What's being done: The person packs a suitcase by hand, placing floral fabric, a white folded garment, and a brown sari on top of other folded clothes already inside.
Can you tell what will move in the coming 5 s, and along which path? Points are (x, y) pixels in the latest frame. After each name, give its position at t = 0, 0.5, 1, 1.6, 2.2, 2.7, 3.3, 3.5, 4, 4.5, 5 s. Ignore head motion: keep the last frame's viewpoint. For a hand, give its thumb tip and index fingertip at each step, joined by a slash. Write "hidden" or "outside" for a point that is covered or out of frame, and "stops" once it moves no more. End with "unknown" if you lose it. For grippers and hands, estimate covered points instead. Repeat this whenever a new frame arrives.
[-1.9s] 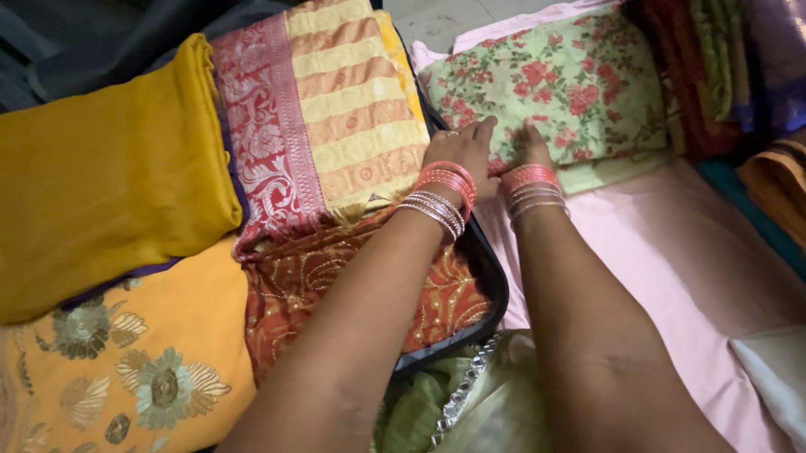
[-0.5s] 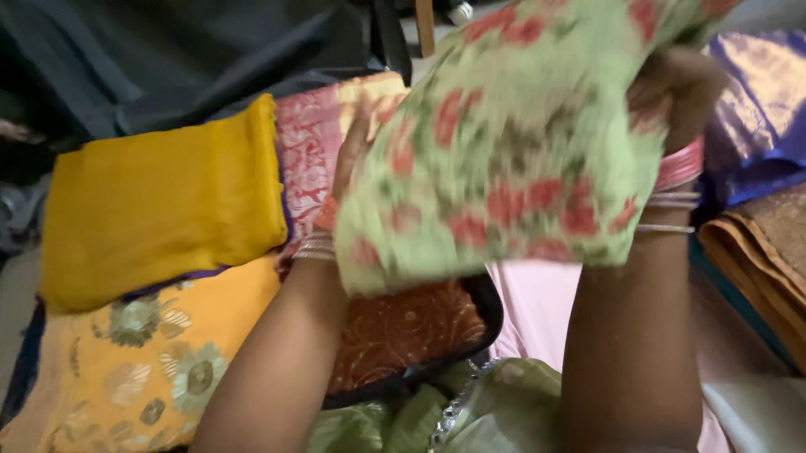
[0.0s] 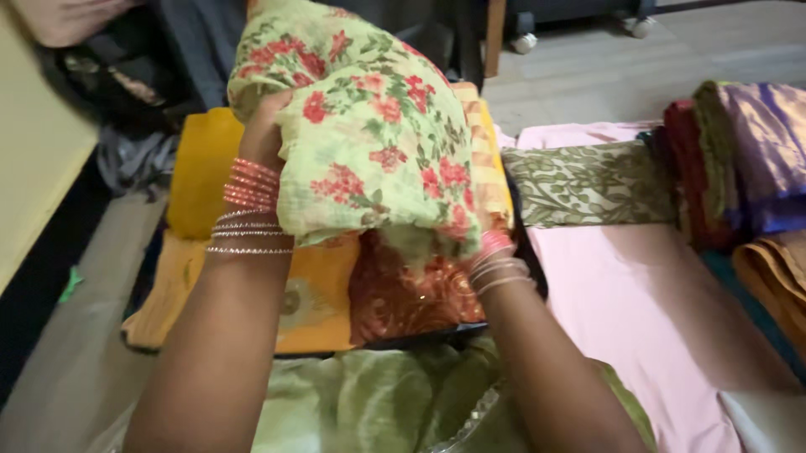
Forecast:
light green floral sari: (368, 132) (351, 208) (354, 222) (354, 221) (298, 204) (260, 226) (171, 214) (263, 208) (276, 249) (249, 256) (270, 62)
green patterned blouse with red tassels: hidden hidden hidden hidden (380, 184) (370, 192) (416, 245) (293, 315) stops
left hand: (306, 98)/(323, 103) (290, 164)/(313, 163) (280, 219)/(289, 217) (298, 220)/(252, 202) (329, 213)/(345, 224) (190, 162)/(217, 149) outside/(7, 87) (206, 121)/(222, 114) (241, 214)/(145, 141) (104, 307)/(141, 253) (215, 152)/(203, 138)
right hand: (455, 177)/(444, 173) (454, 189)/(396, 175) (427, 217)/(430, 211) (434, 212)/(453, 213) (335, 277)/(323, 257) (384, 219)/(419, 210) (439, 186)/(470, 155) (278, 215)/(292, 105) (284, 180)/(252, 155) (342, 241)/(317, 213) (400, 164)/(375, 146)

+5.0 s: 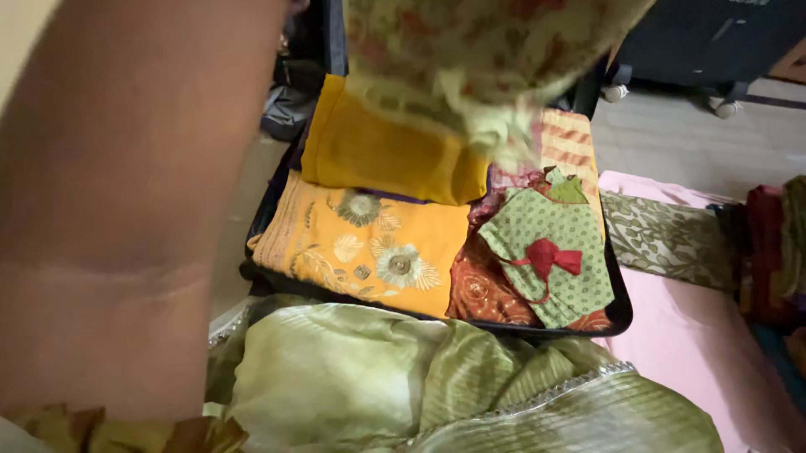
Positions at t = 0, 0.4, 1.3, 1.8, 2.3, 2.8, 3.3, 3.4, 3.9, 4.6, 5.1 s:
light green floral sari: (479, 57) (426, 147) (419, 214) (422, 224) (422, 217) (418, 210) (411, 228) (415, 226) (434, 264) (437, 191) (436, 182)
green patterned blouse with red tassels: (548, 252) (548, 252) (548, 252) (562, 231) (571, 244) (515, 110) (414, 162) (419, 160) (419, 160) hidden hidden
left hand: (423, 120)/(411, 105) (411, 201)/(415, 182) (398, 316)/(410, 285) (408, 293)/(404, 259) (410, 319)/(414, 290) (415, 330)/(417, 318) (421, 321)/(433, 292) (418, 317)/(422, 307) (425, 329)/(413, 319) (387, 118)/(390, 108) (413, 176)/(404, 164)
right hand: (542, 173)/(520, 152) (524, 217)/(486, 205) (491, 308)/(468, 295) (529, 252)/(582, 214) (577, 236)/(588, 226) (520, 128)/(524, 91) (419, 224)/(409, 189) (434, 266)/(416, 209) (520, 329)/(487, 317) (462, 136)/(468, 102) (406, 254)/(402, 186)

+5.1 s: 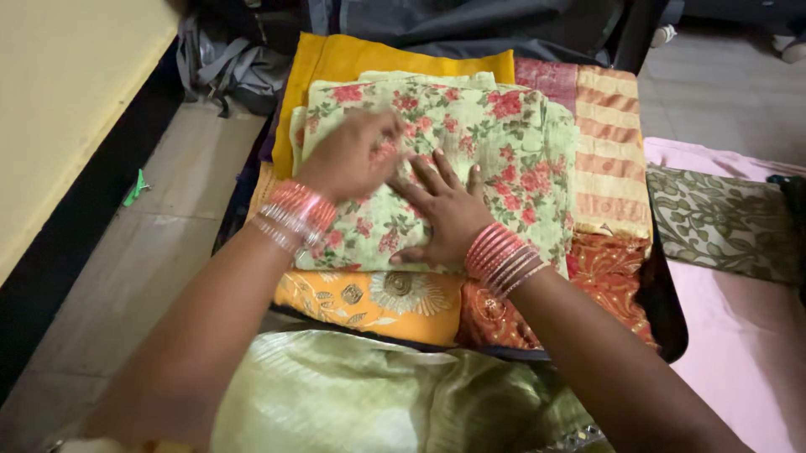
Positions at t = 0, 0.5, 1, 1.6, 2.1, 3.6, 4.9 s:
light green floral sari: (435, 170) (418, 173) (432, 172) (439, 171) (433, 157) (374, 244) (388, 256)
left hand: (404, 163)/(392, 144) (391, 227)/(386, 177) (400, 225)/(395, 176) (423, 266)/(434, 208) (387, 225)/(421, 182) (346, 78)/(375, 20) (312, 212)/(304, 212)
right hand: (395, 266)/(389, 175) (425, 289)/(413, 201) (477, 252)/(455, 201) (472, 247)/(457, 197) (513, 243)/(508, 190) (472, 234)/(480, 184) (462, 230)/(457, 215)

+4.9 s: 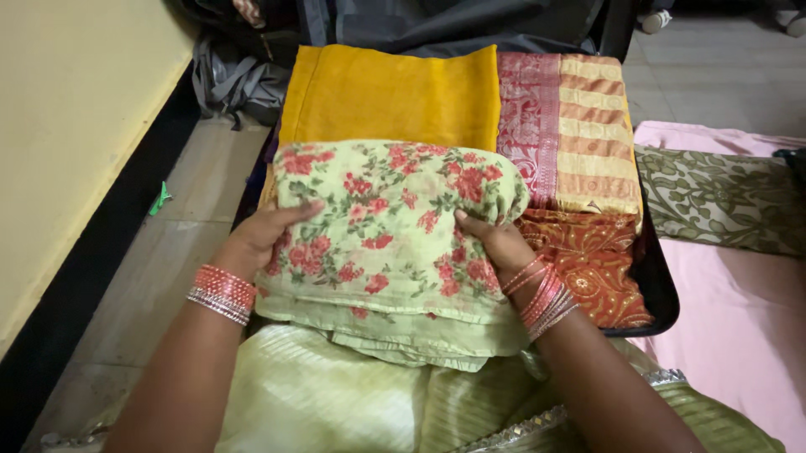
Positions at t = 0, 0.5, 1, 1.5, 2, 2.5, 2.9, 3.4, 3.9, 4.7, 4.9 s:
light green floral sari: (393, 245) (390, 235) (377, 213) (382, 217) (373, 220) (386, 223) (379, 221) (389, 217) (374, 225) stops
left hand: (323, 209)/(316, 211) (318, 187)/(313, 166) (305, 205)/(302, 189) (360, 210)/(334, 109) (323, 301)/(366, 225) (292, 284)/(305, 208) (284, 293)/(327, 211) (263, 296)/(297, 200) (374, 224)/(355, 169) (364, 218)/(346, 168) (346, 197)/(318, 150)
right hand: (459, 216)/(455, 205) (468, 207)/(470, 187) (450, 216)/(475, 177) (437, 151)/(469, 92) (397, 268)/(392, 173) (417, 284)/(387, 185) (443, 303)/(373, 220) (446, 328)/(384, 224) (381, 220)/(399, 163) (430, 193)/(450, 156) (445, 187)/(459, 151)

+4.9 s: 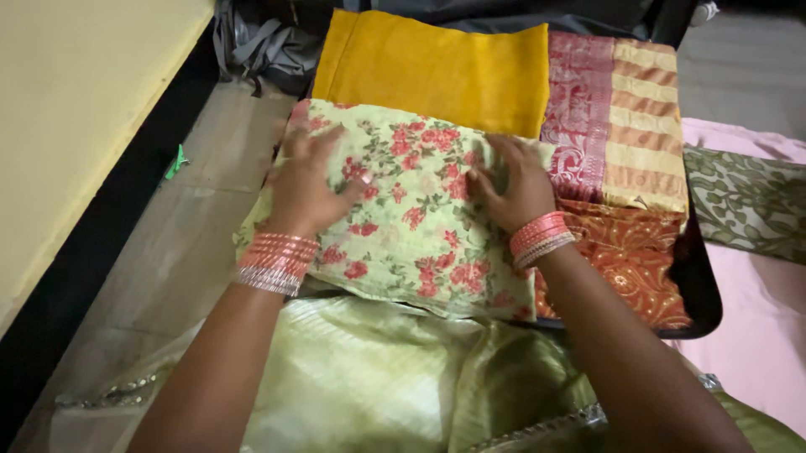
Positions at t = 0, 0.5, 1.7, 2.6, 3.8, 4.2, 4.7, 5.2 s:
light green floral sari: (403, 208) (405, 204) (395, 208) (402, 203) (404, 206) (409, 223) (404, 206) (402, 213)
left hand: (370, 180)/(343, 127) (337, 181)/(287, 179) (420, 212)/(413, 155) (421, 169)/(405, 124) (357, 176)/(307, 162) (363, 177)/(309, 135) (380, 281)/(407, 181) (344, 186)/(312, 144)
right hand: (475, 174)/(492, 136) (451, 203)/(502, 162) (419, 198)/(442, 147) (448, 181)/(470, 136) (397, 263)/(407, 166) (420, 245)/(433, 143) (483, 294)/(447, 185) (478, 292)/(453, 184)

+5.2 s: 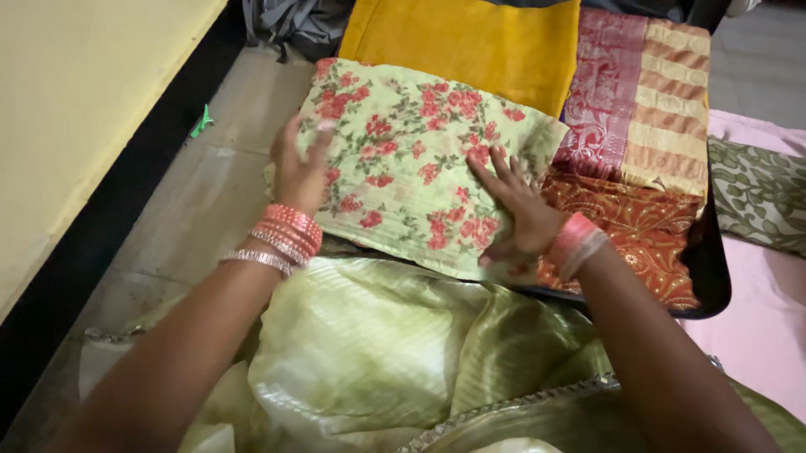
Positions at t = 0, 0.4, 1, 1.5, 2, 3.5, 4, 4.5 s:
light green floral sari: (416, 164) (418, 162) (422, 147) (437, 146) (433, 153) stops
left hand: (362, 149)/(333, 108) (324, 125)/(305, 132) (364, 81)/(337, 34) (426, 128)/(411, 82) (467, 79)/(462, 50) (550, 247)/(568, 208) (552, 259)/(576, 212) (608, 255)/(630, 226)
right hand: (484, 267)/(469, 158) (480, 153)/(504, 111) (475, 119)/(502, 84) (484, 106)/(504, 80) (489, 81)/(515, 46) (584, 201)/(651, 187) (582, 216)/(652, 200) (601, 256)/(637, 224)

